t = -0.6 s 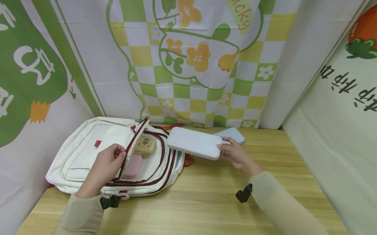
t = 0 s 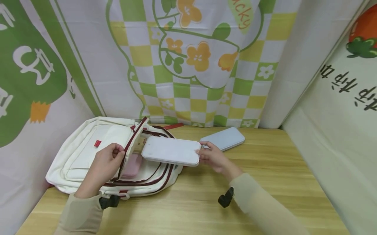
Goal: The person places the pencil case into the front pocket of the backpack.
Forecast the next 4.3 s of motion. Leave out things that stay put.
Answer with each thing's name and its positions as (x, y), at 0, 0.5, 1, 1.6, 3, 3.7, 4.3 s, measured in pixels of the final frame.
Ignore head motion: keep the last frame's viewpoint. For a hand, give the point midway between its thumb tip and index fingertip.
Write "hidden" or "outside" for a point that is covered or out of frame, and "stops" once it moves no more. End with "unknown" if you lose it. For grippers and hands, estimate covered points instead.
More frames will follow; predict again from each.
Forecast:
white pencil case: (171, 151) (157, 157) (150, 160) (148, 162) (137, 165) stops
left hand: (128, 152) (127, 151) (130, 150) (136, 152) (135, 154) stops
right hand: (200, 147) (186, 151) (178, 153) (167, 155) (145, 156) (145, 156) (160, 150)

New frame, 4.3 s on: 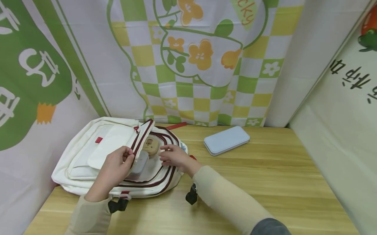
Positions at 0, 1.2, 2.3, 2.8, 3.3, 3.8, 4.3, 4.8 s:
right hand: (163, 150) (212, 135) (245, 133) (244, 137) (244, 142) (245, 142) (248, 141) (245, 144)

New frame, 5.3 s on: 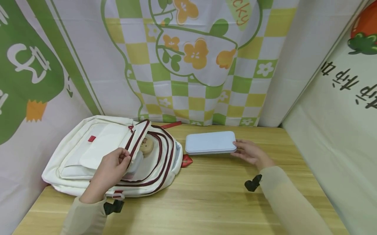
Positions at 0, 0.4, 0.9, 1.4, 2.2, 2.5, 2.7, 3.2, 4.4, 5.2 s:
light blue pencil case: (211, 143) (205, 138) (198, 132) (179, 134) (160, 139) (158, 140) (156, 140) (153, 139) (152, 140) hidden
left hand: (133, 157) (133, 157) (132, 156) (131, 155) (129, 154) (129, 154) (130, 154) (133, 155) (140, 160) (143, 162)
right hand: (236, 141) (230, 138) (223, 134) (205, 136) (185, 140) (182, 141) (180, 142) (170, 142) (152, 143) (156, 148)

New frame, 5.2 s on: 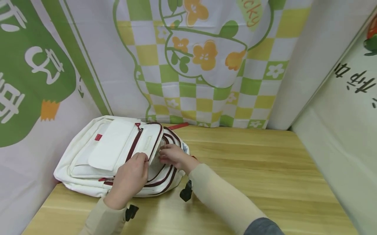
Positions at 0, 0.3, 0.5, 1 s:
left hand: (151, 163) (154, 167) (156, 170) (159, 177)
right hand: (164, 149) (175, 152) (185, 156) (204, 163)

